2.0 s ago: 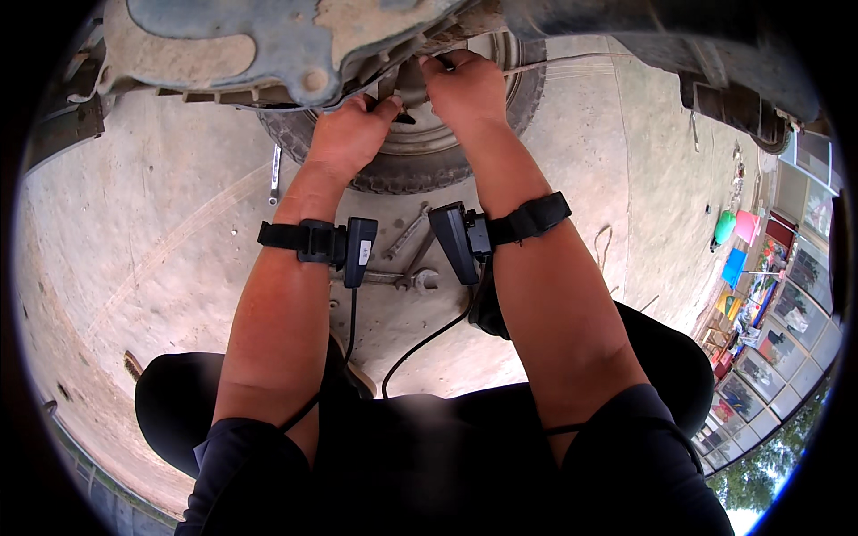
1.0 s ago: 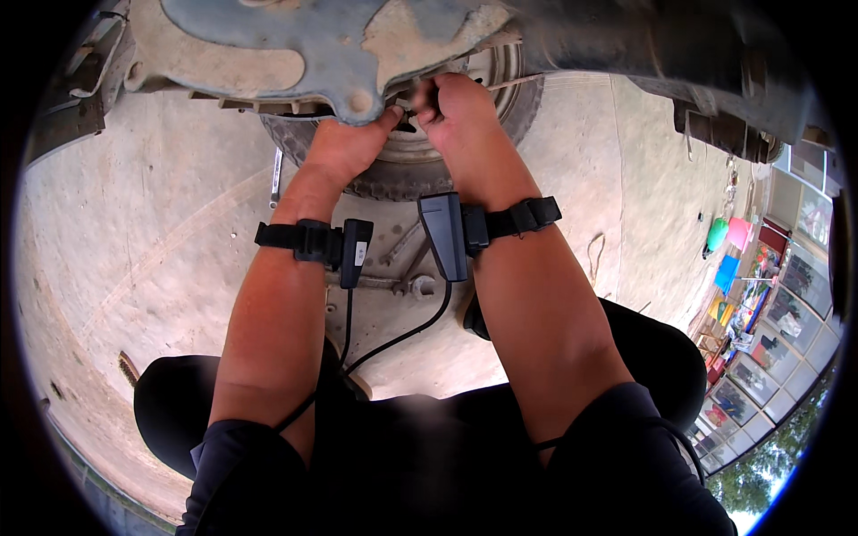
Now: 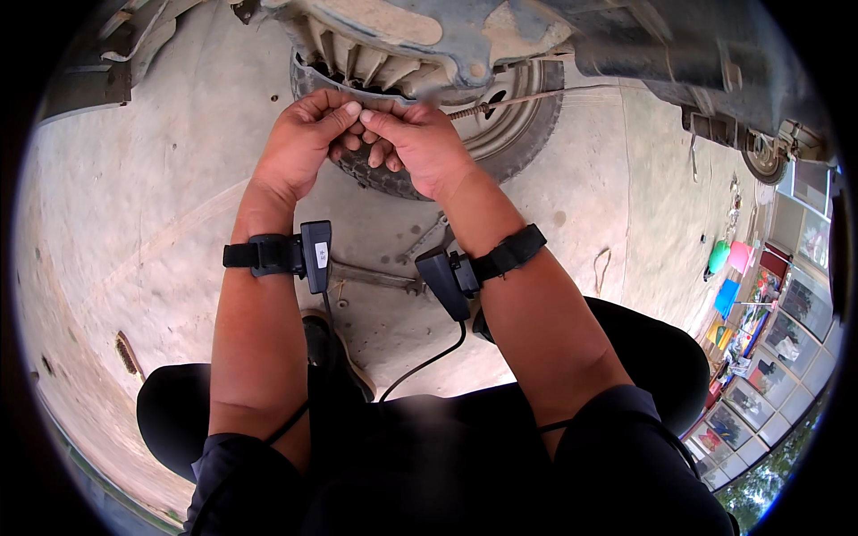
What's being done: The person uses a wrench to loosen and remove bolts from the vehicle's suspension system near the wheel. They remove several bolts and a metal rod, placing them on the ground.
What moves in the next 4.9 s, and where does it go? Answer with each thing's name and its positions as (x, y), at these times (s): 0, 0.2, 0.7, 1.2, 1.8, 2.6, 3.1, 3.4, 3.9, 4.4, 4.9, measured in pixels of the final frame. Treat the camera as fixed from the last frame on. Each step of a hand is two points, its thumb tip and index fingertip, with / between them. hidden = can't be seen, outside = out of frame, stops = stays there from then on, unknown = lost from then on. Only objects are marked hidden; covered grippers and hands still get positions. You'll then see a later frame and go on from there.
large open-end wrench: (375, 276) (375, 276) (375, 276) (375, 276) (375, 276) (375, 276) (375, 276) (375, 276) (375, 276) (369, 274) (303, 256)
thin metal rod with spring: (507, 103) (513, 101) (507, 101) (507, 102) (508, 102) (511, 100) (514, 99) (514, 99) (473, 107) stops
small dark bolt: (383, 112) (352, 122) (277, 152) stops
left hand: (352, 105)/(358, 114) (287, 117)/(292, 122) (256, 137)/(254, 136) (282, 107)/(279, 107) (294, 102)/(291, 102) (433, 112)/(424, 125) (434, 107)/(430, 114) (429, 104)/(430, 107) (379, 107)/(371, 114) (232, 176)/(228, 176) (253, 267)/(252, 255)
right hand: (366, 117)/(363, 122) (420, 110)/(412, 122) (448, 108)/(439, 119) (439, 111)/(433, 122) (440, 111)/(438, 121) (443, 111)/(437, 120) (443, 111)/(439, 118) (443, 111)/(439, 118) (420, 208)/(413, 215) (388, 287)/(393, 272) (309, 260)/(321, 264)

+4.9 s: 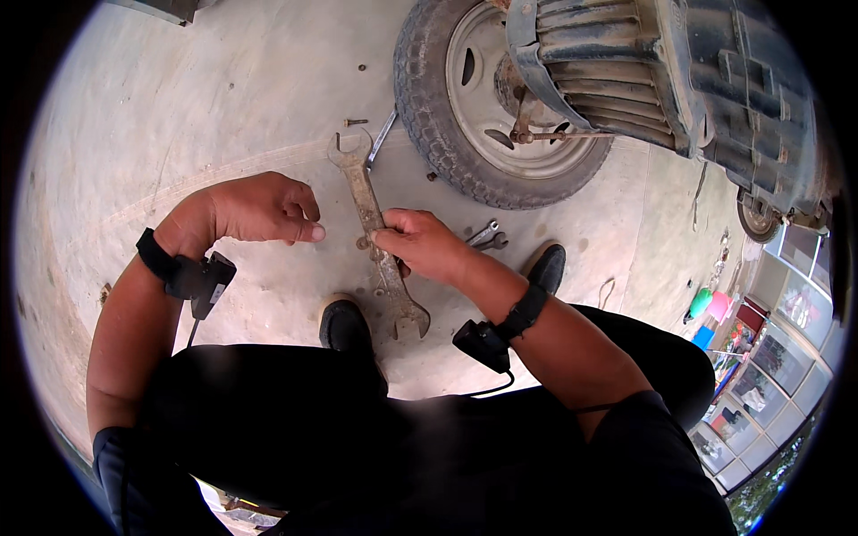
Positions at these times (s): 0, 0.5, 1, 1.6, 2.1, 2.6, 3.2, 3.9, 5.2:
large open-end wrench: (377, 233) (422, 136) (438, 136) (434, 134) (441, 142) (421, 129) (445, 124) (436, 120) (422, 127)
left hand: (318, 234)/(307, 221) (358, 196)/(375, 163) (381, 174)/(399, 162) (385, 167)/(397, 148) (398, 175)/(404, 161) (377, 160)/(379, 138) (411, 157)/(409, 134) (407, 147)/(400, 124) (384, 163)/(378, 145)
right hand: (373, 239)/(380, 246) (408, 142)/(401, 148) (425, 136)/(423, 142) (430, 129)/(426, 147) (446, 133)/(440, 152) (432, 129)/(416, 139) (458, 125)/(448, 135) (473, 127)/(473, 139) (510, 104)/(522, 119)

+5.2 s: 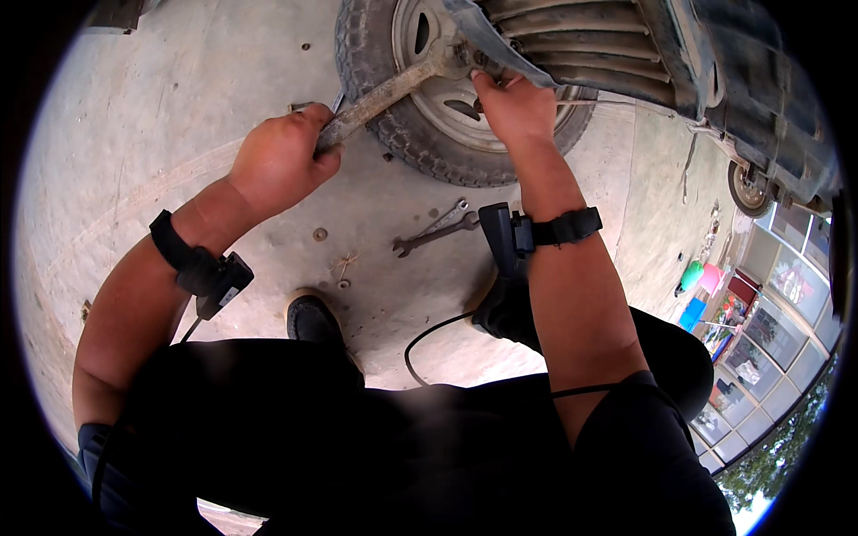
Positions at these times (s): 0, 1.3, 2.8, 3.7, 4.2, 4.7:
large open-end wrench: (369, 105) (367, 107) (247, 129) (197, 174) stops
thin metal rod with spring: (570, 102) (570, 102) (557, 115) (545, 117) (572, 110) (608, 132)
short rusty lever arm: (481, 91) (482, 92) (421, 179) (304, 247) stops
small metal barrel pin: hidden hidden hidden (488, 127) (488, 127) (528, 167)
left hand: (329, 148)/(322, 129) (330, 149)/(323, 129) (228, 194)/(217, 181) (180, 224)/(169, 215) (130, 156)/(131, 144) (446, 192)/(434, 165)
right hand: (472, 72)/(488, 88) (471, 65)/(494, 51) (440, 180)/(436, 167) (353, 244)/(363, 230) (494, 136)/(500, 114) (542, 172)/(535, 159)

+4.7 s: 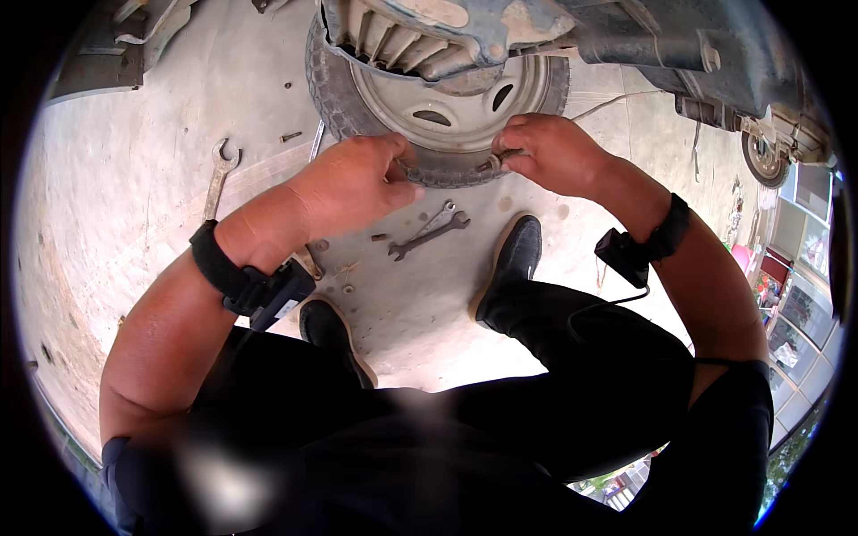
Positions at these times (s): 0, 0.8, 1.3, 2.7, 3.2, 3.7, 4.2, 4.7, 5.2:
thin metal rod with spring: (579, 115) (594, 134) (597, 139) (588, 132) (586, 132) (585, 135) (583, 134) (579, 125) (577, 122)
small metal barrel pin: (493, 162) (505, 195) (493, 205) (513, 183) (507, 181) (509, 185) (508, 183) (502, 169) (493, 166)
left hand: (407, 194)/(400, 172) (502, 207)/(493, 192) (490, 216)/(485, 195) (506, 182)/(508, 186) (480, 173)/(492, 197) (491, 182)/(499, 204) (493, 174)/(499, 199) (348, 173)/(337, 175) (307, 249)/(287, 243)
right hand: (511, 165)/(504, 153) (533, 189)/(525, 174) (540, 194)/(532, 175) (527, 190)/(516, 172) (520, 191)/(507, 170) (522, 192)/(511, 174) (520, 191)/(511, 175) (513, 177)/(501, 160) (512, 171)/(493, 158)

